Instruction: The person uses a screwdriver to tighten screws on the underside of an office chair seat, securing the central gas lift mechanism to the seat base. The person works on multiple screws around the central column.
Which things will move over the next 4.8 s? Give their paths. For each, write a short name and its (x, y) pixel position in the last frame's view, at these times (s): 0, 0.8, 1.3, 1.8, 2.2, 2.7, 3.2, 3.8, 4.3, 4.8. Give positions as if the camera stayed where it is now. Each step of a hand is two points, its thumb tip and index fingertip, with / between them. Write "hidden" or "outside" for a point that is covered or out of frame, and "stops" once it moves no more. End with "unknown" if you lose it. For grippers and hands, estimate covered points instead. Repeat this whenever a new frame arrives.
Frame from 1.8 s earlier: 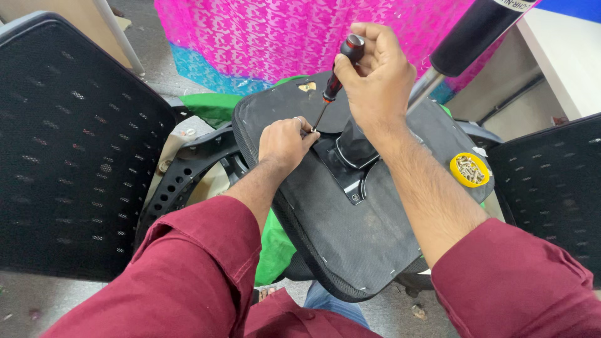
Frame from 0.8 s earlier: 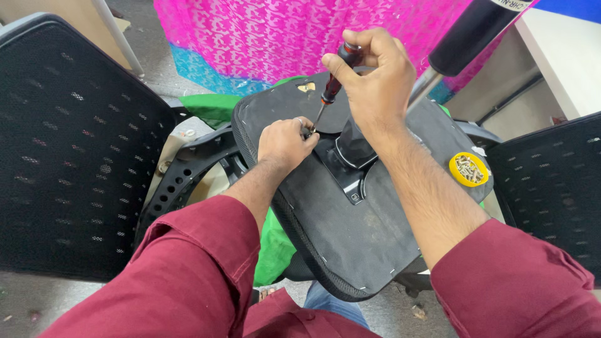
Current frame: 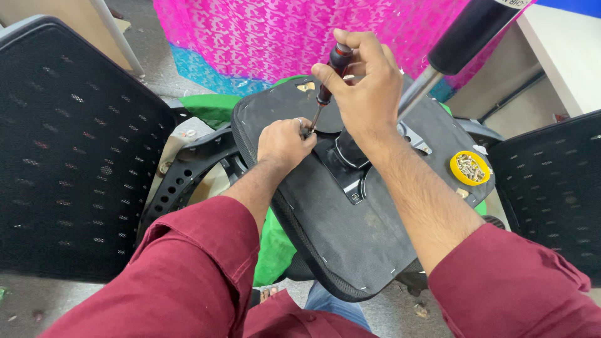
red and black screwdriver: (329, 84) (391, 160) (475, 189) (465, 184) (550, 196) (494, 157) (493, 197) (425, 177) (426, 185) (428, 187)
small metal screw: (311, 131) (329, 136) (341, 140) (435, 177) (513, 161) hidden hidden hidden hidden hidden
left hand: (314, 136)/(311, 129) (308, 118)/(301, 120) (341, 145)/(340, 137) (424, 191)/(431, 178) (406, 204)/(399, 201) (386, 207)/(381, 206) (357, 204)/(353, 193) (371, 209)/(372, 201) (364, 211)/(365, 204) (367, 213)/(367, 208)
right hand: (319, 69)/(339, 35) (372, 166)/(412, 144) (465, 139)/(479, 132) (436, 185)/(437, 177) (526, 157)/(521, 150) (474, 162)/(479, 155) (449, 165)/(446, 158) (410, 190)/(416, 179) (413, 195)/(424, 188) (413, 197)/(422, 187)

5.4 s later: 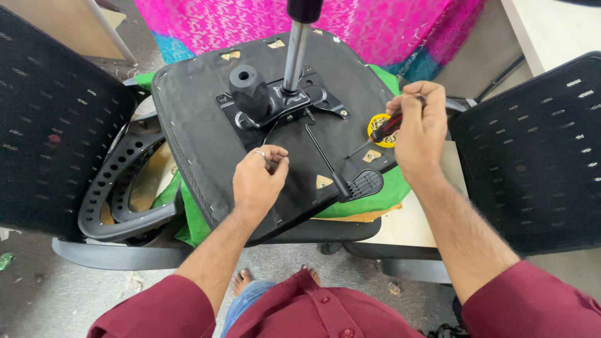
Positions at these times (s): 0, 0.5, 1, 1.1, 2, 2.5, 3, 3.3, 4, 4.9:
red and black screwdriver: (385, 130) (377, 127) (368, 127) (367, 127) (379, 125) (379, 65) (368, 67) (367, 68) (353, 69) (362, 69)
left hand: (286, 158)/(283, 154) (327, 166)/(316, 171) (322, 171)/(313, 178) (321, 171)/(311, 179) (329, 135)/(320, 130) (324, 139)/(318, 113) (327, 138)/(321, 116) (326, 136)/(320, 115) (322, 138)/(317, 117) (332, 130)/(326, 112)
right hand: (409, 91)/(409, 87) (370, 121)/(388, 101) (359, 132)/(374, 105) (358, 133)/(372, 106) (374, 132)/(387, 96) (368, 67)/(396, 32) (360, 70)/(382, 35) (359, 69)/(382, 33) (351, 68)/(348, 41) (359, 52)/(372, 44)

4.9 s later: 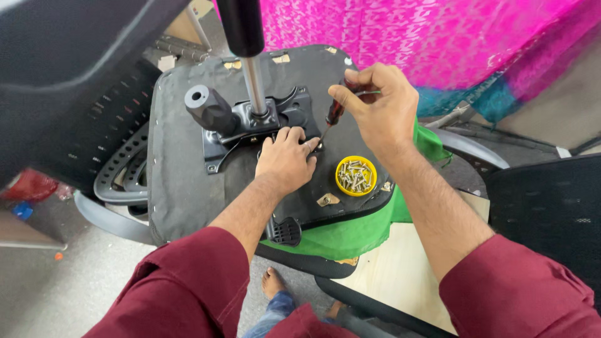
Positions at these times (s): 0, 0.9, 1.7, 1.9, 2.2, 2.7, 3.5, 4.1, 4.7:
left hand: (313, 162)/(315, 140) (315, 163)/(314, 142) (314, 163)/(314, 142) (314, 163)/(313, 141) (314, 163)/(314, 141) (315, 162)/(315, 141) (315, 161)/(316, 139) (321, 148)/(317, 142) (324, 146)/(317, 135)
right hand: (335, 89)/(353, 82) (336, 88)/(344, 72) (336, 83)/(351, 67) (336, 87)/(343, 64) (334, 82)/(344, 64) (332, 80)/(339, 61) (331, 84)/(339, 61) (332, 88)/(339, 69) (325, 88)/(336, 70)

